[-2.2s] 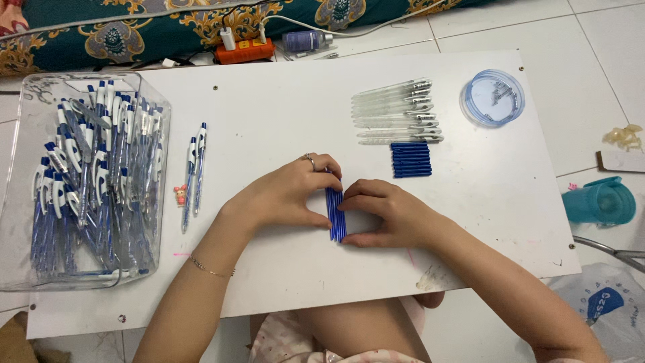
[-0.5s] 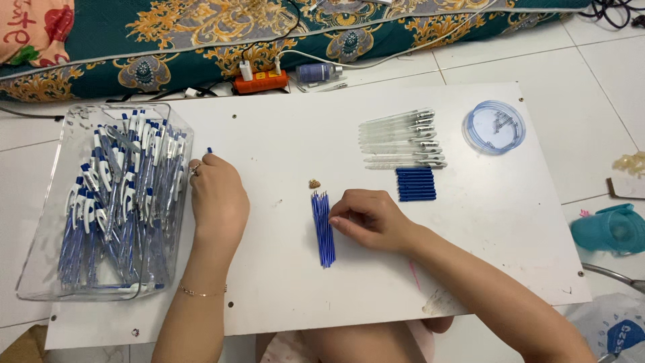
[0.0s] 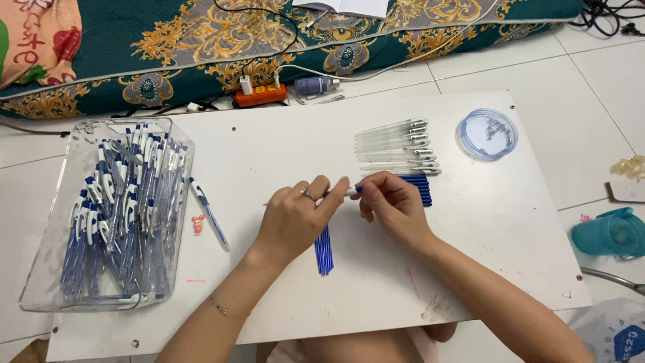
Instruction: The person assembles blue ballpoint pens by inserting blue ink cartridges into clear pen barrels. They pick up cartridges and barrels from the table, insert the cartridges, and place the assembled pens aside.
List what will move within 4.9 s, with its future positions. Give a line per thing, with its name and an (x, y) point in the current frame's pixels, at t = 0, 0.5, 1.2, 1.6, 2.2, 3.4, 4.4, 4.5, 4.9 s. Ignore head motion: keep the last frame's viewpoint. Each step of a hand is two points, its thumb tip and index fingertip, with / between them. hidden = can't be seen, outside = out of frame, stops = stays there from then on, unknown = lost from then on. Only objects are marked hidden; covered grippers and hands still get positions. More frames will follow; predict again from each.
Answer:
clear pen barrel with white clip: (312, 198) (326, 211) (305, 192) (308, 197) (311, 201) (278, 202) (252, 185) (245, 185) (241, 183)
short blue pen plunger: (358, 190) (360, 206) (457, 122) (408, 176) (405, 178) hidden (403, 176) stops
thin blue ink cartridge: hidden hidden hidden hidden hidden (364, 181) (357, 183) (335, 214) (323, 228)
left hand: (327, 190)/(350, 174) (346, 211)/(351, 211) (316, 185)/(329, 171) (319, 190)/(326, 179) (327, 193)/(328, 186) (326, 188)/(316, 194) (313, 196)/(302, 205) (305, 197)/(295, 204) (300, 202)/(291, 208)
right hand: (367, 185)/(356, 190) (359, 201)/(359, 208) (457, 143)/(465, 123) (428, 177)/(421, 174) (422, 183)/(414, 175) (393, 174)/(389, 174) (364, 214)/(359, 218) (338, 250)/(336, 253) (323, 269)/(318, 270)

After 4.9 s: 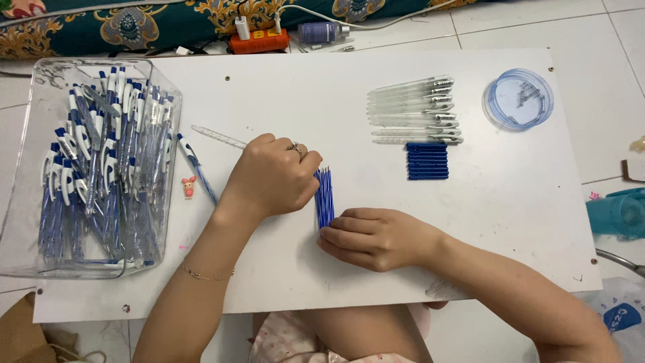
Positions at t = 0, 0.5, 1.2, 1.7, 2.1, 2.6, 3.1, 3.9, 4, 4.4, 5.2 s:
clear pen barrel with white clip: (238, 144) (238, 143) (282, 164) (310, 165) (321, 177) (411, 106) (409, 106) hidden hidden hidden hidden
clear pen barrel with white clip: (200, 171) (200, 171) (200, 171) (200, 171) (200, 171) hidden hidden (304, 173) (314, 175) (319, 186) (331, 185)
short blue pen plunger: (180, 136) (180, 136) (180, 136) (180, 136) (180, 136) hidden hidden (357, 157) (368, 166) (369, 175) (419, 137)
left hand: (305, 169)/(295, 175) (313, 173)/(301, 178) (347, 198)/(349, 198) (345, 174)/(378, 182) (358, 183)/(371, 181) (241, 139)/(217, 125) (209, 160)/(199, 145) (333, 164)/(337, 170) (350, 169)/(349, 175) (352, 180)/(353, 175) (343, 174)/(359, 166)
right hand: (329, 245)/(324, 246) (346, 229)/(329, 238) (367, 181)/(343, 176) (520, 100)/(519, 81) (364, 185)/(359, 176) (453, 109)/(450, 99) (448, 112)/(444, 99) (385, 151)/(377, 145) (369, 168)/(368, 162) (370, 173)/(368, 173) (443, 143)/(447, 137)

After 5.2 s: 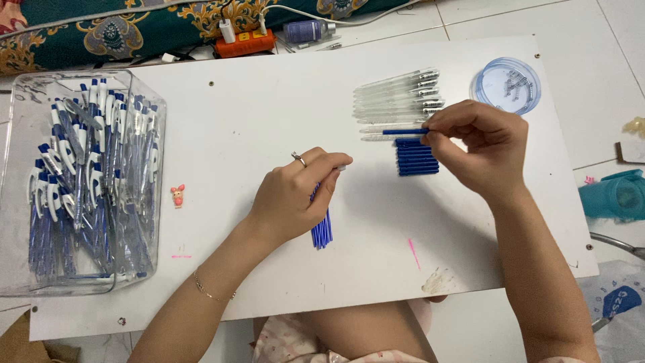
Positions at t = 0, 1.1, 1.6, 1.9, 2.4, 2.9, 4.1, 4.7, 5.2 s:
clear pen barrel with white clip: (317, 185) (319, 173) (316, 170) (297, 155) (310, 182) (351, 134) (469, 134) (404, 188) (458, 138)
short blue pen plunger: (405, 131) (452, 167) (442, 180) (448, 184) (415, 182) (415, 177) stops
thin blue ink cartridge: hidden hidden hidden hidden (309, 182) (350, 134) (388, 176) (342, 152) (301, 190)
left hand: (331, 172)/(346, 164) (320, 169)/(337, 158) (315, 164)/(331, 154) (307, 149)/(316, 139) (297, 136)/(296, 137) (311, 153)/(320, 143) (350, 187)/(362, 206) (332, 168)/(337, 177) (283, 227)/(293, 224)
right hand: (429, 135)/(433, 129) (472, 156)/(455, 150) (467, 180)/(456, 184) (462, 189)/(455, 187) (433, 183)/(427, 186) (430, 179)/(426, 182) (522, 104)/(468, 124) (390, 196)/(390, 186) (441, 141)/(444, 143)

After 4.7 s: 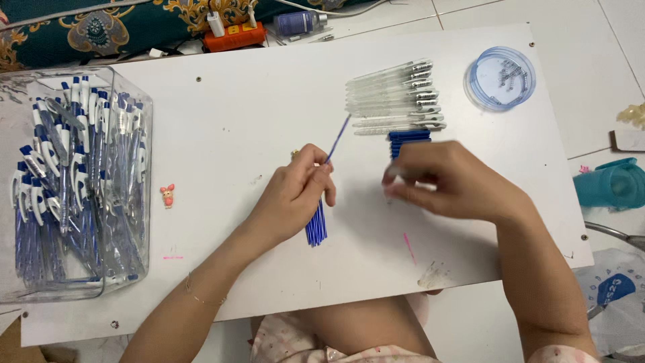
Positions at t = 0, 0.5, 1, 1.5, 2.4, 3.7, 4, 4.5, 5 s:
clear pen barrel with white clip: (398, 185) (452, 131) (464, 86) (388, 116) hidden hidden hidden hidden hidden
thin blue ink cartridge: (335, 147) (294, 187) hidden hidden hidden hidden hidden hidden hidden
bunch of blue and white pens: hidden hidden hidden hidden hidden hidden hidden (76, 125) (49, 120)
left hand: (325, 165)/(330, 174) (277, 226)/(287, 222) (302, 205)/(294, 219) (328, 201)/(296, 212) (87, 151)/(69, 131) (90, 114)/(21, 95) (96, 115)/(44, 105) (97, 121)/(43, 112) (52, 113)/(43, 120)
right hand: (384, 192)/(384, 182) (436, 134)/(439, 136) (467, 97)/(469, 54) (388, 111)/(384, 110) (419, 102)/(407, 101) (430, 106)/(420, 104) (430, 109)/(422, 108) stops

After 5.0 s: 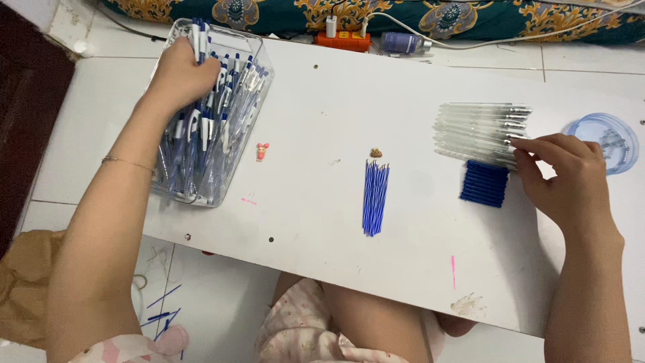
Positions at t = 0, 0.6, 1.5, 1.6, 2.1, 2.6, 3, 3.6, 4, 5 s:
clear pen barrel with white clip: hidden hidden hidden hidden hidden hidden hidden hidden (371, 124) (419, 178)
short blue pen plunger: hidden hidden hidden hidden hidden hidden hidden hidden (419, 101) (484, 174)
bunch of blue and white pens: (200, 66) (188, 67) (315, 122) stops
pair of blue and white pens: hidden (157, 199) (157, 199) (157, 199) (160, 202) (262, 146) (368, 89) hidden hidden hidden
left hand: (211, 61)/(201, 64) (215, 44)/(217, 29) (225, 201)/(210, 163) (178, 225)/(136, 191) (155, 228)/(152, 229) unknown
right hand: (522, 153)/(515, 146) (524, 149)/(515, 146) (529, 150)/(520, 145) (527, 149)/(519, 144) (523, 156)/(514, 148) (527, 153)/(517, 149) (532, 149)/(520, 141) (511, 156)/(504, 150) (485, 154)/(479, 150) (487, 166)/(485, 168)

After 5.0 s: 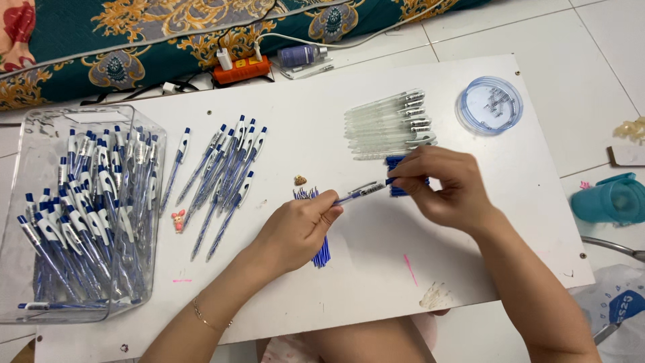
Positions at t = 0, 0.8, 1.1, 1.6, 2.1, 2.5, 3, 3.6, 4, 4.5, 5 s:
clear pen barrel with white clip: (341, 200) (311, 173) (311, 177) (311, 177) (320, 191) (307, 183) (302, 179) (296, 175) (314, 171) (327, 141) (385, 184)
short blue pen plunger: (393, 180) (408, 155) (402, 158) stops
thin blue ink cartridge: (341, 200) (311, 173) (311, 177) (311, 177) (322, 191) (358, 188) (391, 163) (342, 215) (335, 227) (323, 223) hidden
left hand: (338, 204)/(330, 221) (310, 180)/(303, 196) (311, 183)/(301, 198) (313, 183)/(310, 190) (326, 188)/(328, 184) (318, 183)/(325, 170) (309, 185)/(323, 166) (292, 171)/(304, 158) (269, 152)/(274, 148) (285, 160)/(294, 155) (340, 205)/(356, 197)
right hand: (394, 171)/(392, 174) (431, 153)/(425, 151) (420, 163)/(412, 160) (418, 163)/(411, 157) (370, 191)/(356, 182) (368, 190)/(361, 186) (408, 159)/(409, 159) (349, 228)/(347, 232) (337, 241)/(333, 240) (326, 237)/(322, 230) (376, 185)/(356, 184)

